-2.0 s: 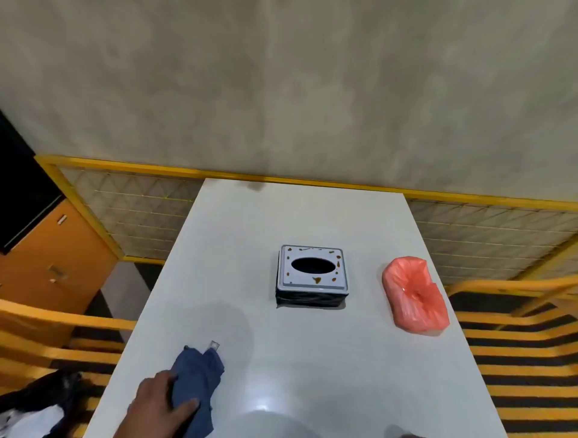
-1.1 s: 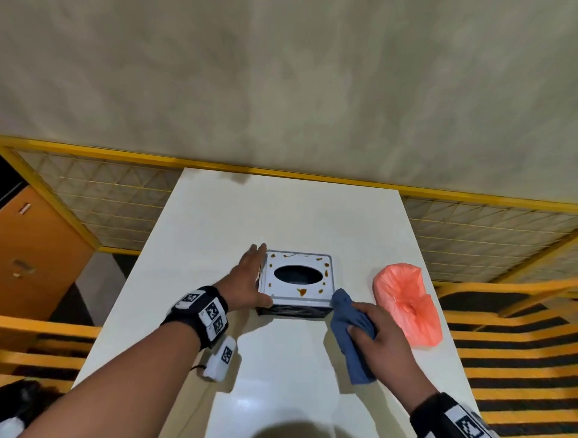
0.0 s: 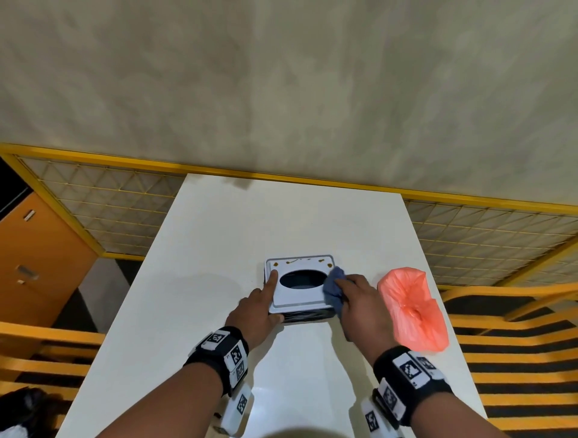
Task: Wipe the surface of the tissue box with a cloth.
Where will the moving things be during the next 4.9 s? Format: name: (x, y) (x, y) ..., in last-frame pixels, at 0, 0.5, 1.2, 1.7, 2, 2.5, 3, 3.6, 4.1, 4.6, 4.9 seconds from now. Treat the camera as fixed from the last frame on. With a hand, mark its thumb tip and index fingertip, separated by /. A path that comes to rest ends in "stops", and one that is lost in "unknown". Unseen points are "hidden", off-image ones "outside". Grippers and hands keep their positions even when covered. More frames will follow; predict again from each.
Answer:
blue cloth: (333, 289) (315, 293) (350, 317) (341, 388) (343, 388) (304, 322) (306, 319) (297, 328) (306, 324) (348, 345) (340, 400)
black tissue box base: (302, 302) (302, 301) (303, 302) (291, 334) (289, 339) (286, 336) (285, 336) (286, 333) (285, 332) (290, 333) (293, 346)
white tissue box lid with oval slot: (302, 281) (302, 281) (304, 281) (295, 309) (292, 320) (287, 322) (287, 320) (289, 317) (289, 317) (290, 316) (294, 325)
left hand: (282, 314)/(274, 270) (283, 316)/(275, 269) (285, 314)/(272, 268) (276, 306)/(273, 280) (290, 327)/(273, 281) (303, 361)/(273, 299) (302, 361)/(272, 301) (304, 359)/(274, 300) (304, 361)/(275, 300) (291, 356)/(240, 294) (283, 353)/(271, 313)
right hand: (345, 306)/(334, 287) (330, 313)/(318, 292) (351, 310)/(345, 301) (336, 375)/(328, 370) (348, 377)/(331, 366) (319, 340)/(310, 328) (320, 343)/(304, 320) (312, 366)/(300, 352) (319, 357)/(306, 339) (347, 328)/(341, 307) (332, 381)/(307, 367)

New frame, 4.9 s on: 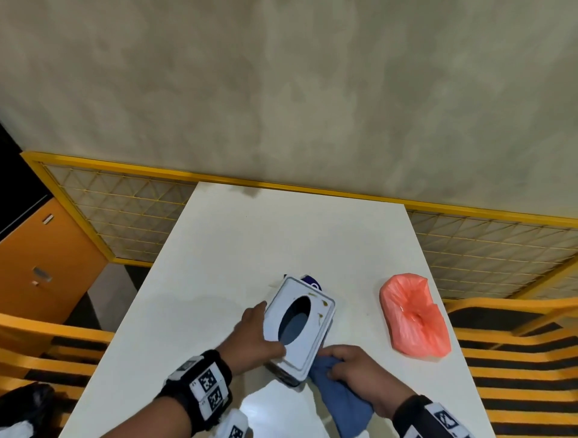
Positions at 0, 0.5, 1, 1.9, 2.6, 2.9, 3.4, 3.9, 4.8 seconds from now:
blue cloth: (341, 397) (300, 335) (309, 317) (312, 309) (365, 376) (366, 374) (353, 414) (309, 337) (314, 306)
black tissue box base: (296, 344) (294, 352) (297, 351) (298, 354) (295, 346) (316, 338) (309, 333) (298, 333) (299, 331)
white tissue box lid with oval slot: (297, 323) (294, 333) (293, 334) (294, 334) (292, 328) (298, 309) (287, 306) stops
left hand: (286, 350)/(276, 311) (303, 389)/(275, 309) (300, 386)/(275, 310) (300, 386)/(276, 311) (331, 354)/(312, 323) (325, 340)/(312, 302) (296, 380)/(269, 300) (309, 367)/(284, 311) (310, 366)/(282, 309)
right hand: (333, 379)/(310, 364) (307, 365)/(294, 342) (322, 324)/(310, 314) (333, 326)/(318, 306) (365, 363)/(360, 345) (362, 356)/(355, 333) (342, 391)/(329, 348) (326, 347)/(306, 325) (323, 326)/(308, 303)

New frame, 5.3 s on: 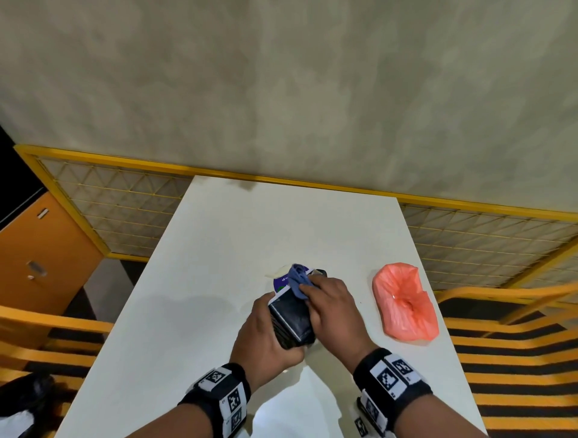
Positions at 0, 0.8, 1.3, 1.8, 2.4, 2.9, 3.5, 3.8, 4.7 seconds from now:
blue cloth: (299, 280) (354, 296) (376, 314) (271, 318) (338, 283) (308, 300) (338, 303) (373, 349) (288, 302)
black tissue box base: (295, 312) (310, 308) (328, 310) (314, 326) (306, 332) (298, 336) (305, 332) (316, 323) (329, 311)
white tissue box lid with oval slot: (281, 294) (299, 279) (304, 289) (308, 298) (298, 302) (289, 308) (298, 301) (311, 294) (316, 288)
left hand: (307, 352)/(277, 296) (328, 330)/(280, 264) (325, 329)/(303, 254) (292, 371)/(282, 314) (292, 375)/(273, 311) (290, 375)/(274, 312) (293, 379)/(271, 310) (325, 354)/(285, 294) (315, 346)/(313, 298)
right hand: (313, 303)/(304, 290) (359, 281)/(351, 276) (379, 303)/(374, 290) (286, 353)/(275, 325) (347, 307)/(338, 286) (326, 334)/(310, 306) (348, 308)/(340, 300) (381, 340)/(374, 341) (300, 336)/(286, 311)

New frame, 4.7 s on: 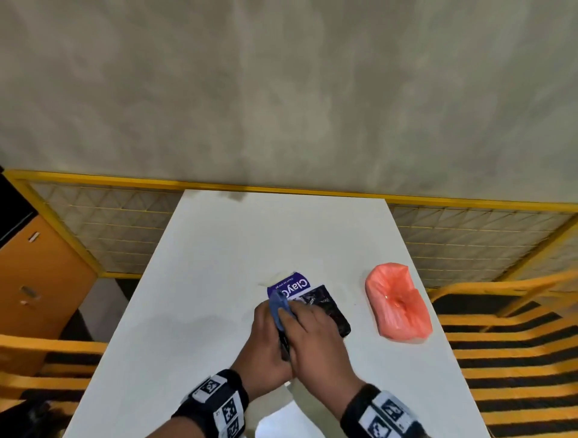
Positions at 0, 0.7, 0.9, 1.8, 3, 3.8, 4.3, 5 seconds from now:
blue cloth: (278, 309) (324, 278) (274, 312) (348, 321) (293, 308) (356, 329) (282, 313) (289, 336)
black tissue box base: (319, 315) (305, 326) (317, 317) (310, 324) (283, 345) (293, 336) (289, 351) (294, 346)
white tissue box lid with oval slot: (305, 293) (296, 295) (305, 293) (300, 294) (267, 322) hidden hidden hidden
left hand: (307, 351)/(301, 303) (305, 359)/(282, 296) (299, 346)/(296, 313) (309, 367)/(282, 292) (281, 385)/(262, 325) (272, 325)/(244, 307) (282, 351)/(263, 332) (285, 349)/(263, 332)
right hand: (291, 342)/(278, 318) (337, 300)/(327, 278) (283, 347)/(270, 322) (348, 302)/(338, 298) (311, 335)/(294, 316) (362, 316)/(358, 301) (300, 337)/(287, 318) (309, 368)/(291, 340)

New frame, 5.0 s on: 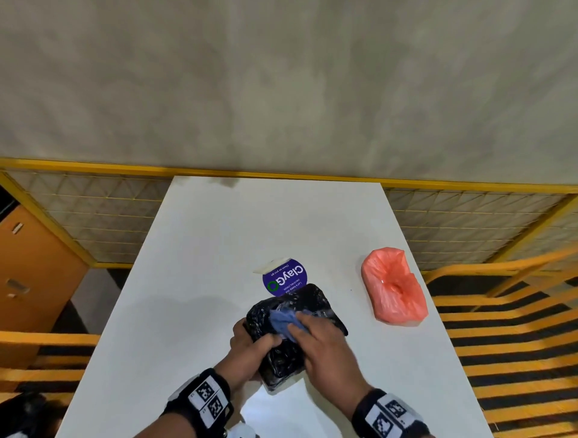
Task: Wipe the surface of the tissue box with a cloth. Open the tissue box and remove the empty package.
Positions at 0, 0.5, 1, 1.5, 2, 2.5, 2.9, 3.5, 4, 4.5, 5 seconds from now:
blue cloth: (285, 323) (284, 330) (283, 291) (292, 298) (363, 336) (291, 434) (292, 426) stops
black tissue box base: (291, 333) (293, 332) (279, 340) (286, 343) (292, 331) (291, 310) (315, 322) (300, 321) (300, 314) (307, 316) (298, 306)
white tissue box lid with oval slot: hidden hidden hidden hidden hidden hidden (292, 278) (299, 296) (299, 297) (300, 292) (173, 305)
left hand: (282, 337)/(259, 320) (281, 334)/(259, 319) (283, 342)/(262, 323) (285, 341)/(263, 322) (275, 331)/(255, 314) (273, 313)/(252, 291) (294, 343)/(263, 265) (275, 346)/(275, 302) (309, 336)/(309, 297) (313, 319)/(319, 283) (191, 333)/(196, 295)
right hand: (307, 354)/(288, 327) (302, 362)/(285, 336) (301, 319)/(285, 297) (314, 318)/(298, 303) (370, 319)/(357, 318) (301, 417)/(293, 406) (368, 283)/(339, 294) (335, 342)/(335, 323) (319, 343)/(319, 301) (322, 340)/(315, 318) (323, 340)/(319, 307)

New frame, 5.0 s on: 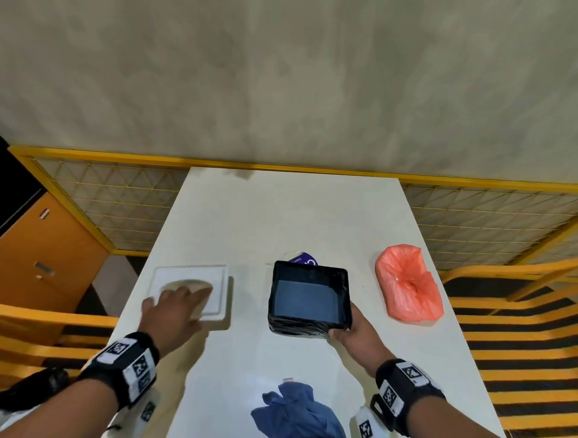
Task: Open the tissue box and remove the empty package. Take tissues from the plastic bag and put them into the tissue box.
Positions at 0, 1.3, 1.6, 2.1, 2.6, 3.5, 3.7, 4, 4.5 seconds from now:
white tissue box lid with oval slot: (188, 292) (185, 340) stops
orange plastic bag of tissues: (408, 284) (404, 290) (402, 336) (389, 285) (395, 301) (411, 304) (415, 337) (405, 370) (402, 371)
left hand: (204, 321)/(209, 284) (247, 357)/(252, 324) (321, 368)/(325, 341) (406, 306)/(389, 291) (394, 324)/(403, 300) (377, 308)/(382, 303) (394, 343)/(395, 336) (386, 377)/(390, 374) (390, 368)/(402, 364)
right hand: (334, 334)/(331, 301) (397, 320)/(417, 292) (403, 372)/(420, 344) (381, 326)/(404, 295) (398, 305)/(392, 285) (499, 294)/(443, 287) (431, 332)/(435, 316) (424, 375)/(424, 355) (399, 408)/(396, 397)

